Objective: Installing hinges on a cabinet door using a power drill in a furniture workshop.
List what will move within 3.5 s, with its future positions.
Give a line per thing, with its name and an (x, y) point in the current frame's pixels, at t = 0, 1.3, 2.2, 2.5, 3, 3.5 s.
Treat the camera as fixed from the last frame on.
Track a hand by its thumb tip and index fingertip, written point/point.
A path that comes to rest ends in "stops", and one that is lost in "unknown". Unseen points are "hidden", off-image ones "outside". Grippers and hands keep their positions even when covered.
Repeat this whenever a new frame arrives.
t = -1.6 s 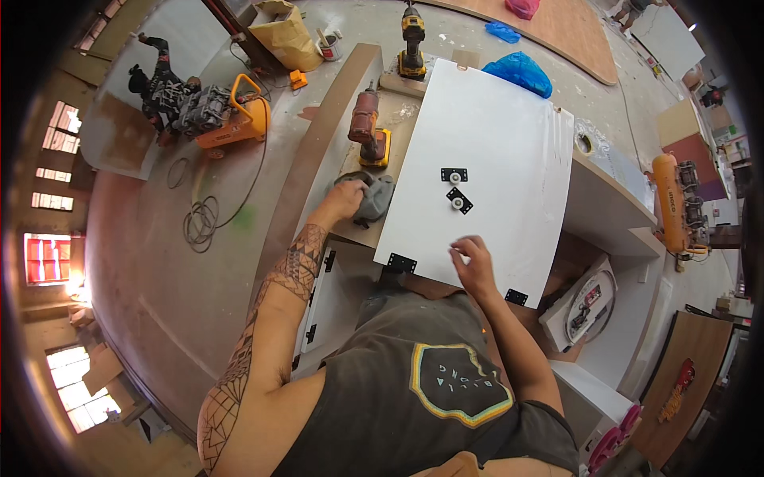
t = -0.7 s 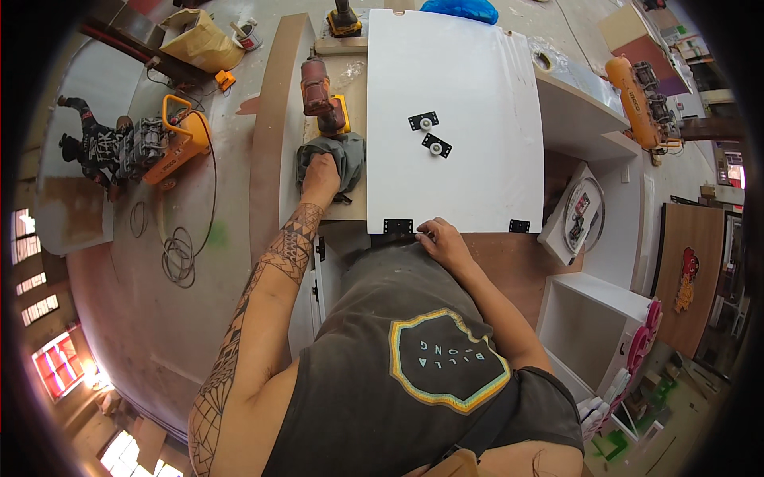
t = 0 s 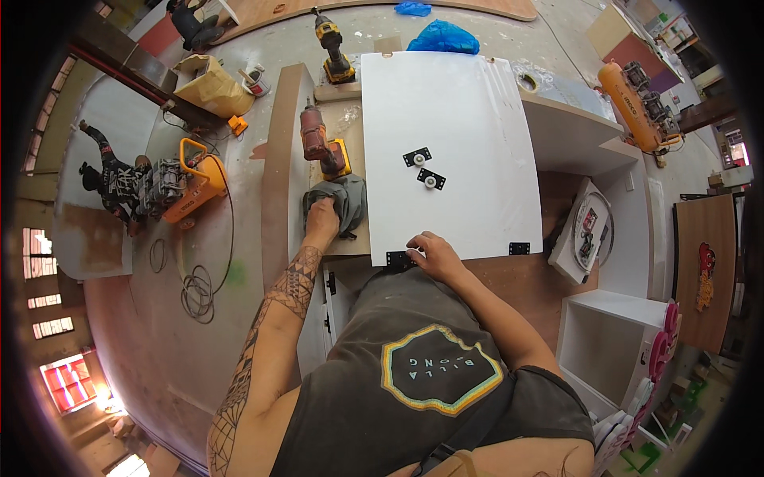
red-stained yellow cordless impact driver: (321, 142) (308, 119) (372, 297) (368, 304) (347, 297) (345, 297)
small screw: hidden hidden (411, 256) (404, 267) (382, 256) (380, 259)
left hand: (331, 212)/(330, 206) (322, 117)/(311, 112) (392, 308)/(383, 297) (387, 312)/(378, 300) (366, 302)/(360, 298) (364, 302)/(357, 298)
right hand: (411, 252)/(413, 247) (587, 344)/(604, 300) (420, 250)/(410, 251) (413, 263)/(404, 262) (412, 265)/(410, 248) (409, 265)/(406, 250)

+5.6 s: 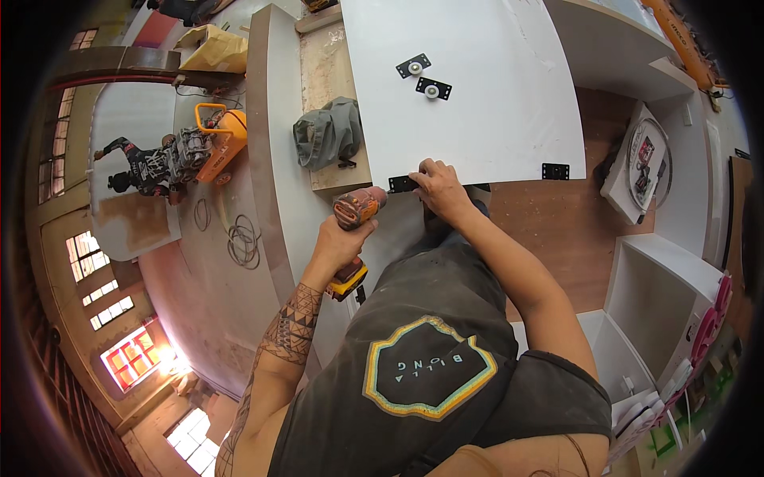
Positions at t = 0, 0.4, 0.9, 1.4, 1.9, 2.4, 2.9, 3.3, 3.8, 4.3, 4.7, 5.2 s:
red-stained yellow cordless impact driver: (356, 215) (357, 213) (358, 211) (357, 208) (360, 208) (362, 208) (360, 213) (352, 253) (363, 287) (354, 264) (373, 245) (381, 242)
left hand: (373, 223)/(363, 228) (375, 223)/(364, 229) (375, 221)/(364, 227) (375, 218)/(364, 222) (377, 216)/(366, 223) (378, 218)/(368, 224) (379, 221)/(370, 228) (372, 255)/(366, 250) (377, 287)/(371, 284) (371, 266)/(360, 257) (389, 254)/(379, 238) (398, 255)/(391, 240)

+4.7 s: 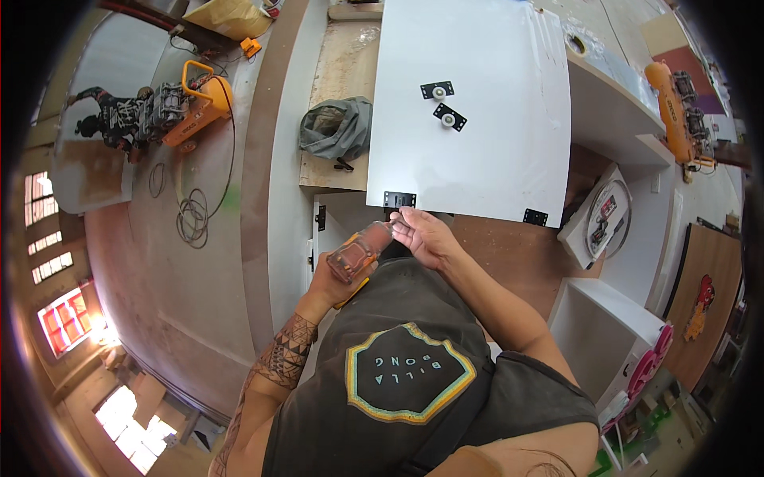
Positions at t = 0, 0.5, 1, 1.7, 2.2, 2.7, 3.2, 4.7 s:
red-stained yellow cordless impact driver: (358, 255) (366, 253) (372, 234) (375, 228) (381, 221) (379, 222) (381, 223) (358, 336)
left hand: (375, 267)/(365, 250) (382, 270)/(375, 253) (388, 251)/(376, 231) (389, 247)/(379, 226) (392, 241)/(381, 223) (392, 239)/(381, 226) (394, 240)/(385, 223) (371, 337)/(360, 335)
right hand: (407, 210)/(400, 211) (412, 224)/(406, 223) (403, 213)/(396, 209) (400, 214)/(392, 210) (415, 215)/(403, 218) (436, 203)/(429, 210) (435, 203)/(428, 211) (342, 122)/(341, 118)

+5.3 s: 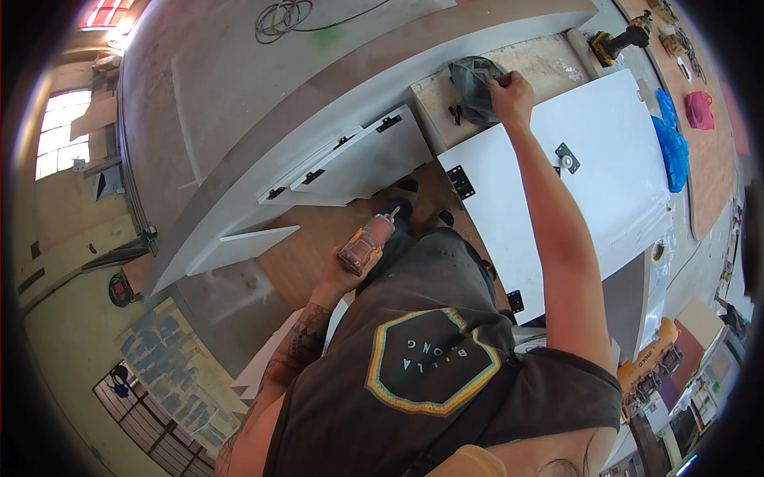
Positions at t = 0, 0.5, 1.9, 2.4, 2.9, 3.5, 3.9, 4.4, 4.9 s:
red-stained yellow cordless impact driver: (365, 244) (348, 215) (393, 270) (384, 195) (401, 188) (390, 178) stops
small screw: hidden hidden (439, 258) (384, 141) (395, 137) (379, 133) stops
left hand: (377, 255)/(369, 248) (361, 226)/(359, 217) (399, 292)/(404, 275) (381, 221)/(383, 189) (378, 184)/(386, 160) (360, 138)/(358, 126) unknown
right hand: (491, 79)/(500, 83) (434, 178)/(432, 169) (456, 262)/(450, 253) (370, 230)/(386, 198) (388, 189)/(396, 181) (381, 173)/(382, 168) stops

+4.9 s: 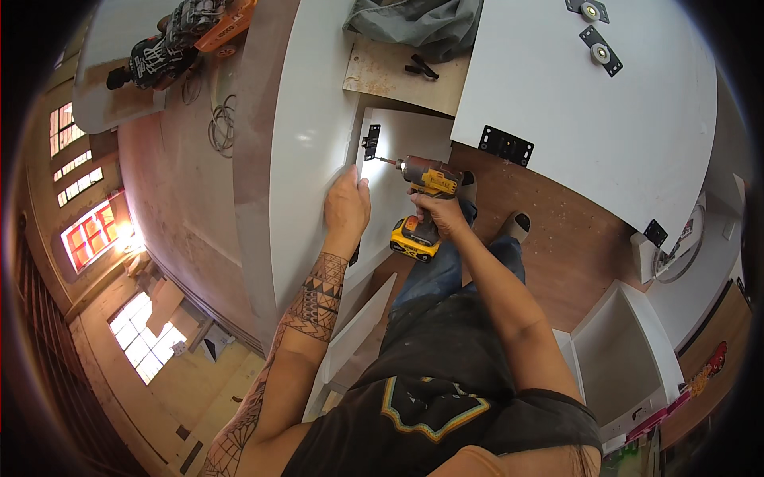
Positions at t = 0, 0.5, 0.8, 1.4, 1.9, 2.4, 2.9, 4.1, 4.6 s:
red-stained yellow cordless impact driver: (427, 190) (426, 188) (423, 187) (435, 191) (593, 270) (685, 144) (677, 120) (688, 132) (688, 132)
left hand: (363, 180)/(354, 171) (363, 179)/(358, 174) (365, 180)/(358, 176) (366, 179)/(356, 166) (407, 1)/outside (424, 10)/(407, 8) (412, 22)/(405, 6) (431, 13)/(429, 16) (418, 12)/(415, 12)
right hand: (411, 195)/(410, 189) (409, 192)/(409, 189) (407, 193)/(408, 188) (421, 202)/(423, 190) (555, 275)/(565, 250) (680, 140)/(662, 110) (617, 149)/(679, 123) (578, 208)/(590, 193) (585, 214)/(595, 199)

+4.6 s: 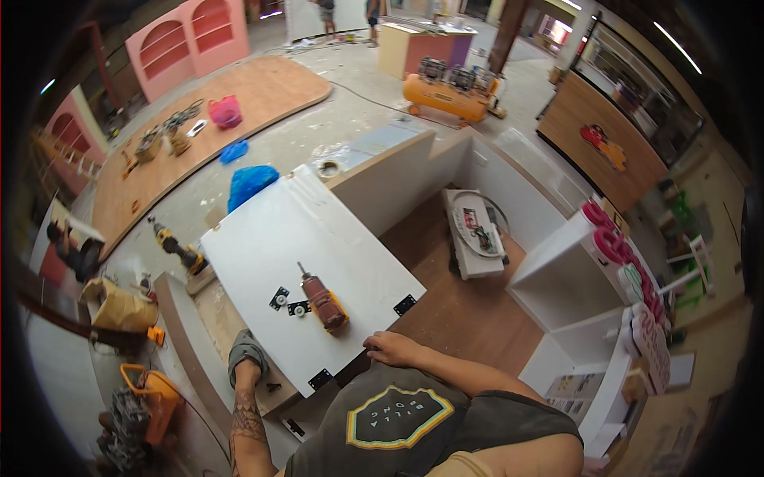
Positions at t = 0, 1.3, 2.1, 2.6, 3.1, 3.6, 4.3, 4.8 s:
red-stained yellow cordless impact driver: (323, 303) (323, 303) (323, 303) (323, 303) (323, 303) (340, 308) (367, 352) (369, 345)
left hand: (252, 360)/(251, 359) (255, 368)/(251, 366) (270, 410)/(269, 411) (327, 374)/(322, 366) (337, 317)/(302, 298) (357, 313)/(344, 306) (380, 371)/(366, 358) (382, 364)/(369, 354)
right hand: (369, 356)/(366, 346) (367, 366)/(360, 358) (327, 385)/(326, 387) (336, 360)/(338, 375) (395, 336)/(390, 333) (400, 298)/(396, 295) (391, 323)/(388, 321) (393, 320)/(389, 322)

